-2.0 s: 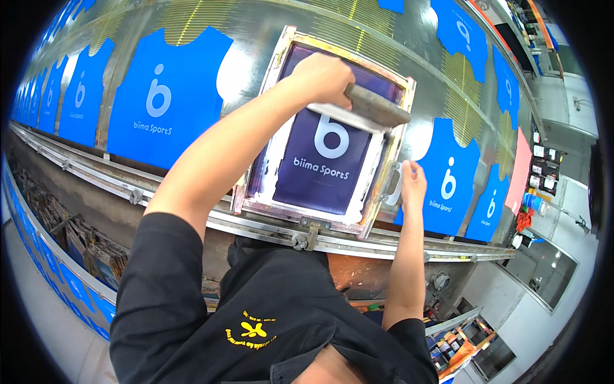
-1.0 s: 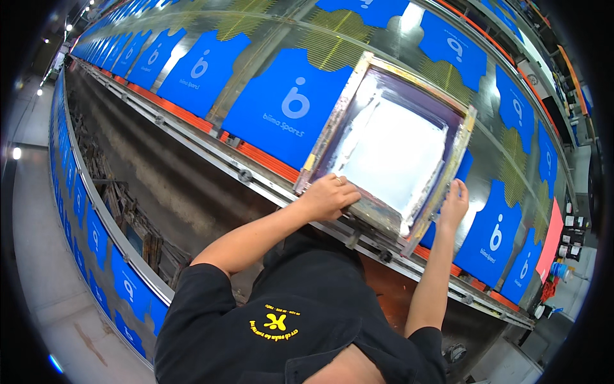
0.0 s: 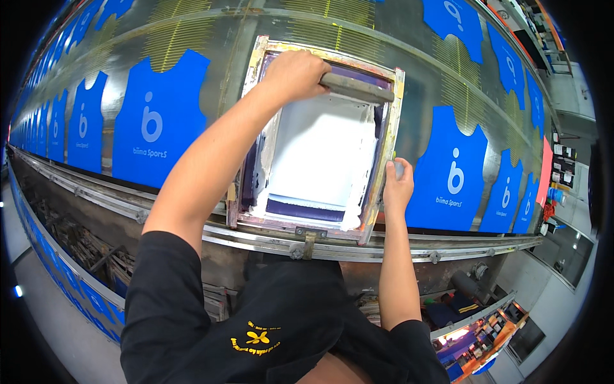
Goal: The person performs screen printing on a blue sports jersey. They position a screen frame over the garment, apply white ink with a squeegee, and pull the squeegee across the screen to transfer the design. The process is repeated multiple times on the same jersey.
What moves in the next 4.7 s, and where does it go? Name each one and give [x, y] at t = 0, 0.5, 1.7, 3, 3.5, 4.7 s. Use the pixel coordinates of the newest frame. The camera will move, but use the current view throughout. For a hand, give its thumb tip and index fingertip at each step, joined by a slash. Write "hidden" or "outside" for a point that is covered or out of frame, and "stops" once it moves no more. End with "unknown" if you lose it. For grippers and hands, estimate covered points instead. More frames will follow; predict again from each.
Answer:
screen printing frame: [319, 142] [319, 142] [319, 142] [319, 142] [319, 142] [204, 118]
squeegee: [345, 86] [336, 82] [334, 92] [314, 191] [347, 100] [188, 194]
left hand: [322, 93]/[315, 81] [322, 92]/[312, 79] [320, 102]/[307, 89] [299, 209]/[284, 190] [322, 111]/[315, 91] [170, 201]/[173, 186]
right hand: [390, 163]/[396, 161] [351, 98]/[362, 91] [349, 110]/[364, 102] [324, 208]/[341, 198] [404, 160]/[405, 160] [277, 128]/[283, 125]

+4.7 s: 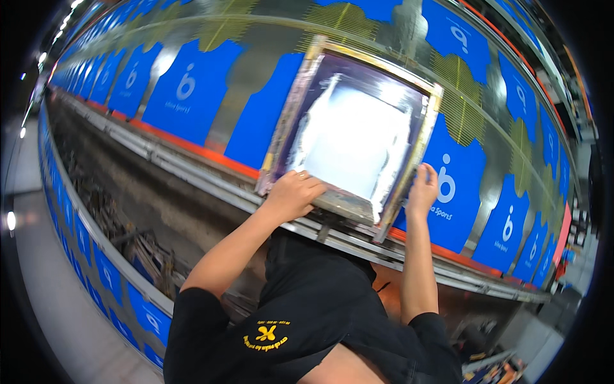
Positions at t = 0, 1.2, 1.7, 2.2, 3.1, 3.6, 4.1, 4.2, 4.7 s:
screen printing frame: [355, 136] [316, 128] [316, 128] [316, 128] [316, 128] [316, 128] [316, 128] [316, 128] [321, 125]
squeegee: [336, 202] [334, 78] [291, 178] [314, 127] [337, 75] [294, 172] [328, 114] [339, 93] [305, 145]
left hand: [306, 203]/[322, 189] [323, 82]/[316, 73] [267, 175]/[278, 164] [300, 133]/[294, 117] [323, 86]/[314, 74] [280, 176]/[276, 162] [307, 118]/[309, 104] [317, 95]/[321, 83] [285, 144]/[295, 135]
right hand: [422, 167]/[421, 166] [346, 88]/[360, 85] [310, 192]/[311, 178] [330, 143]/[342, 135] [344, 90]/[364, 90] [305, 185]/[321, 180] [400, 152]/[401, 157] [394, 156]/[396, 161] [394, 145]/[395, 148]

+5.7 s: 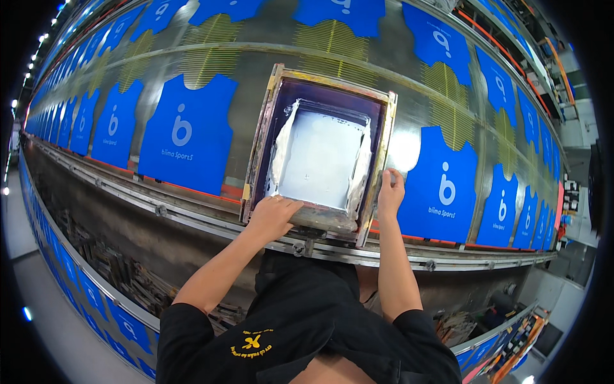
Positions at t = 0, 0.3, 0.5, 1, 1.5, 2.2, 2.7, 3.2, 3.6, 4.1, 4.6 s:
squeegee: [317, 217] [316, 208] [335, 140] [335, 109] [307, 215] [335, 105] [322, 167] [315, 193] [316, 199] [339, 111] [311, 217]
left hand: [290, 223]/[300, 207] [289, 210]/[297, 197] [309, 143]/[310, 133] [320, 114]/[315, 107] [282, 216]/[293, 205] [323, 115]/[313, 104] [306, 171]/[298, 158] [298, 194]/[296, 184] [301, 207]/[296, 189] [319, 117]/[321, 108] [280, 222]/[297, 209]
right hand: [385, 172]/[388, 170] [381, 174]/[387, 172] [382, 176]/[388, 174] [351, 121]/[360, 115] [327, 230]/[329, 215] [350, 117]/[360, 110] [335, 177]/[348, 170] [336, 202]/[340, 190] [329, 200]/[343, 198] [387, 173]/[386, 174] [396, 161]/[400, 157]

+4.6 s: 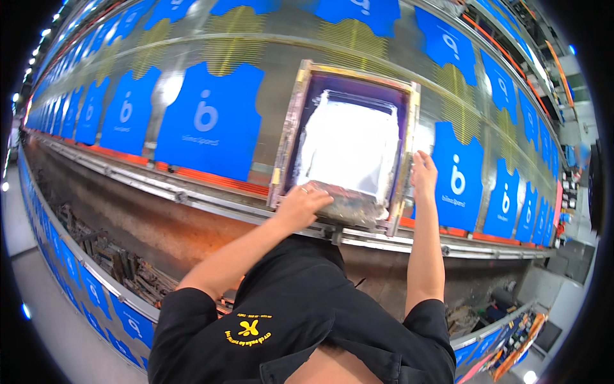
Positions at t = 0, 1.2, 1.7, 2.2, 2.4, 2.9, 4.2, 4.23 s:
screen printing frame: [347, 146] [227, 125] stops
squeegee: [343, 204] [227, 94] [233, 75] [205, 171] [198, 189] [231, 78] [212, 161] [213, 160]
left hand: [313, 210]/[331, 196] [211, 99]/[213, 94] [224, 82]/[220, 77] [187, 177]/[193, 166] [181, 193]/[188, 180] [221, 85]/[217, 80] [199, 169]/[197, 158] [200, 167]/[199, 157]
right hand: [417, 153]/[419, 151] [279, 133]/[287, 133] [244, 80]/[255, 72] [217, 188]/[216, 172] [213, 204]/[212, 189] [240, 85]/[249, 78] [217, 171]/[232, 164] [218, 171]/[234, 164]

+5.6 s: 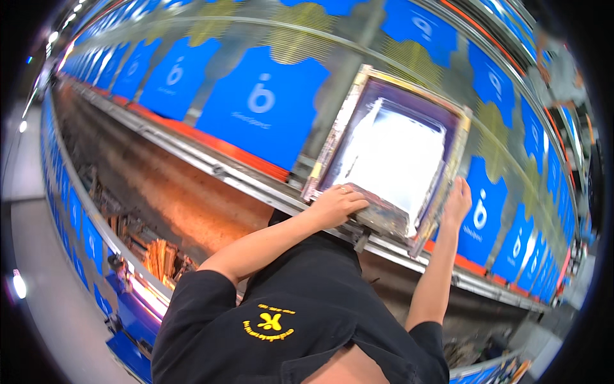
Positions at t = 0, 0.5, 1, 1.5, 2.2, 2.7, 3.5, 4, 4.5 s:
screen printing frame: [390, 158] [284, 106] [277, 107] stops
squeegee: [372, 210] [259, 154] [249, 148] [299, 68] [253, 141] [259, 129] [266, 119] [268, 117] [248, 125]
left hand: [348, 210]/[366, 203] [233, 152]/[246, 141] [226, 146]/[238, 136] [282, 69]/[279, 63] [236, 138]/[239, 131] [247, 133]/[241, 121] [251, 124]/[247, 114] [253, 116]/[250, 109] [239, 132]/[232, 120]
right hand: [457, 179]/[457, 178] [339, 130]/[343, 132] [327, 129]/[337, 130] [328, 126]/[343, 129] [265, 157]/[270, 143] [270, 141]/[278, 129] [269, 128]/[287, 122] [278, 128]/[288, 119] [254, 136]/[269, 133]

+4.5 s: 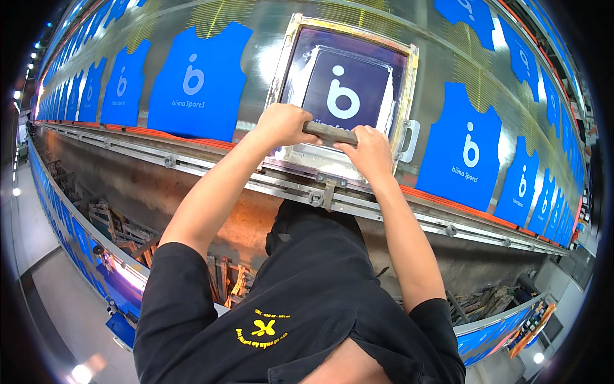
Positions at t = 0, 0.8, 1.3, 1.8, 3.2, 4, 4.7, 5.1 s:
screen printing frame: [342, 101] [342, 101] [344, 103] [291, 80] [210, 79] stops
squeegee: [326, 134] [369, 51] [336, 139] [266, 152] [188, 126] [194, 73] [193, 66] [197, 60]
left hand: [317, 146]/[299, 130] [355, 59]/[342, 47] [320, 148]/[317, 132] [247, 153]/[258, 142] [168, 132]/[173, 118] [176, 80]/[182, 70] [178, 72]/[180, 66] [180, 67]/[183, 61]
right hand: [336, 148]/[355, 142] [419, 133]/[421, 135] [421, 119]/[426, 115] [364, 101]/[367, 102] [255, 79]/[264, 75] [272, 90]/[274, 88] [245, 95]/[251, 88] [264, 84]/[268, 87]

